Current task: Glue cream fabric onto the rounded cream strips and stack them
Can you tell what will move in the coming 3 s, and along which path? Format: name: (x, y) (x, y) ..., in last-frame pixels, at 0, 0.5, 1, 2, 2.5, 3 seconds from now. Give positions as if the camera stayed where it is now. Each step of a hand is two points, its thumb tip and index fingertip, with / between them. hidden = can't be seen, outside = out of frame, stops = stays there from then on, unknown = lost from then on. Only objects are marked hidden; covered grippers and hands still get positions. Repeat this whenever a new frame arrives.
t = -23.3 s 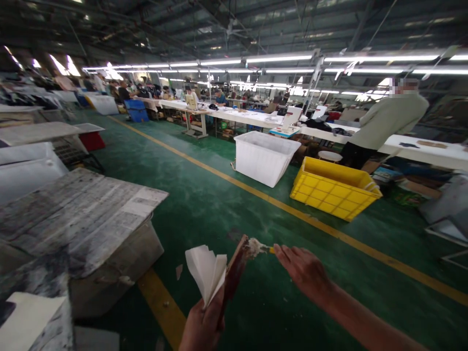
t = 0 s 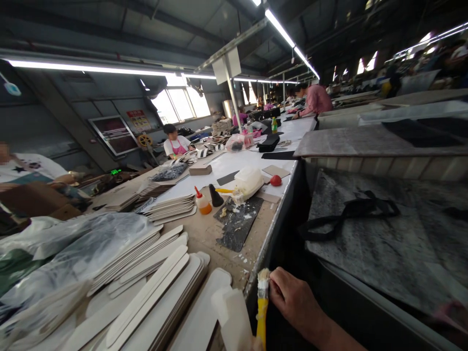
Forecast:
yellow-handled glue brush: (262, 312) (246, 300) (232, 283) (227, 264) (215, 273) (219, 277)
bunch of cream fabric pieces: hidden hidden (206, 283) (195, 287) (189, 290) (190, 292)
right hand: (274, 280)/(273, 291) (256, 271)/(253, 278) (234, 252)/(235, 257) (228, 235)/(228, 235) (220, 248)/(222, 247) (225, 249)/(224, 248)

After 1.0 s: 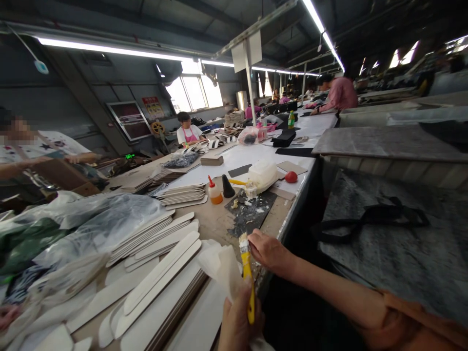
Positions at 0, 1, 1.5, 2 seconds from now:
yellow-handled glue brush: (248, 274) (243, 255) (233, 263) (236, 266)
bunch of cream fabric pieces: (223, 271) (213, 274) (208, 275) (208, 277)
right hand: (249, 244)/(249, 249) (244, 226)/(244, 226) (238, 238)/(239, 237) (242, 239)/(240, 239)

